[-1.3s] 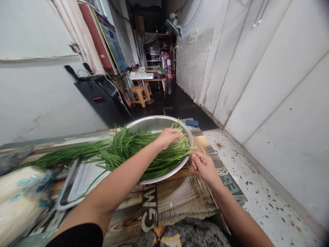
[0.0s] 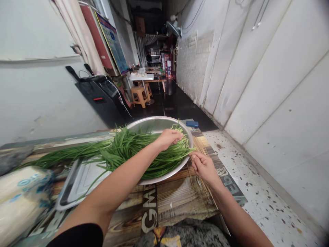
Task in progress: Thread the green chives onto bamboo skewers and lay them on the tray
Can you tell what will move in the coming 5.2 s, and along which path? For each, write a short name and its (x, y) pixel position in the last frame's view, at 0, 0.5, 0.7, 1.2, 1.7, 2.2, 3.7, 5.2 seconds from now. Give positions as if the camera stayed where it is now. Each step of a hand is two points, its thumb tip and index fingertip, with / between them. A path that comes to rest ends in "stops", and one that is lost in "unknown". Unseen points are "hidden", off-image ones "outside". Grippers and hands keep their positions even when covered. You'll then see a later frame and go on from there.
left hand: (184, 136)/(183, 137) (183, 136)/(183, 138) (184, 136)/(183, 137) (183, 136)/(184, 137) (183, 136)/(183, 137) (184, 137)/(183, 137) (188, 142)/(187, 144) (178, 136)/(179, 138)

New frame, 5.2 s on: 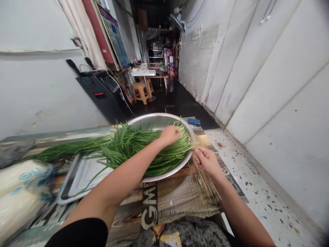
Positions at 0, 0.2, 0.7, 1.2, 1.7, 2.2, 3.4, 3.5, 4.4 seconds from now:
left hand: (180, 134)/(180, 136) (180, 133)/(182, 134) (184, 133)/(185, 132) (184, 132)/(185, 132) (185, 131)/(184, 132) (185, 133)/(185, 132) (184, 133)/(185, 131) (184, 133)/(186, 131) (180, 140)/(180, 140)

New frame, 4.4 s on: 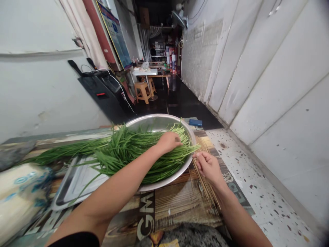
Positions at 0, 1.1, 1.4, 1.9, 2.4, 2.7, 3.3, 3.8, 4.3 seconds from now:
left hand: (180, 143)/(180, 142) (186, 136)/(187, 134) (186, 136)/(187, 135) (186, 136)/(187, 133) (186, 137)/(186, 134) (186, 136)/(186, 134) (186, 136)/(186, 133) (186, 136)/(187, 133) (188, 142)/(192, 141)

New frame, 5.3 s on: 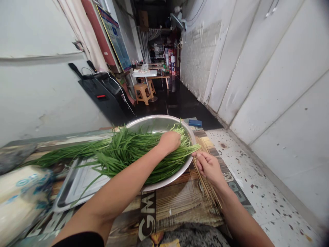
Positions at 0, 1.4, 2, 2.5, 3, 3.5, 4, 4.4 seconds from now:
left hand: (180, 140)/(180, 144) (186, 136)/(188, 135) (185, 136)/(188, 135) (185, 136)/(187, 135) (186, 136)/(188, 135) (189, 146)/(194, 147) (178, 142)/(180, 142) (184, 137)/(185, 139)

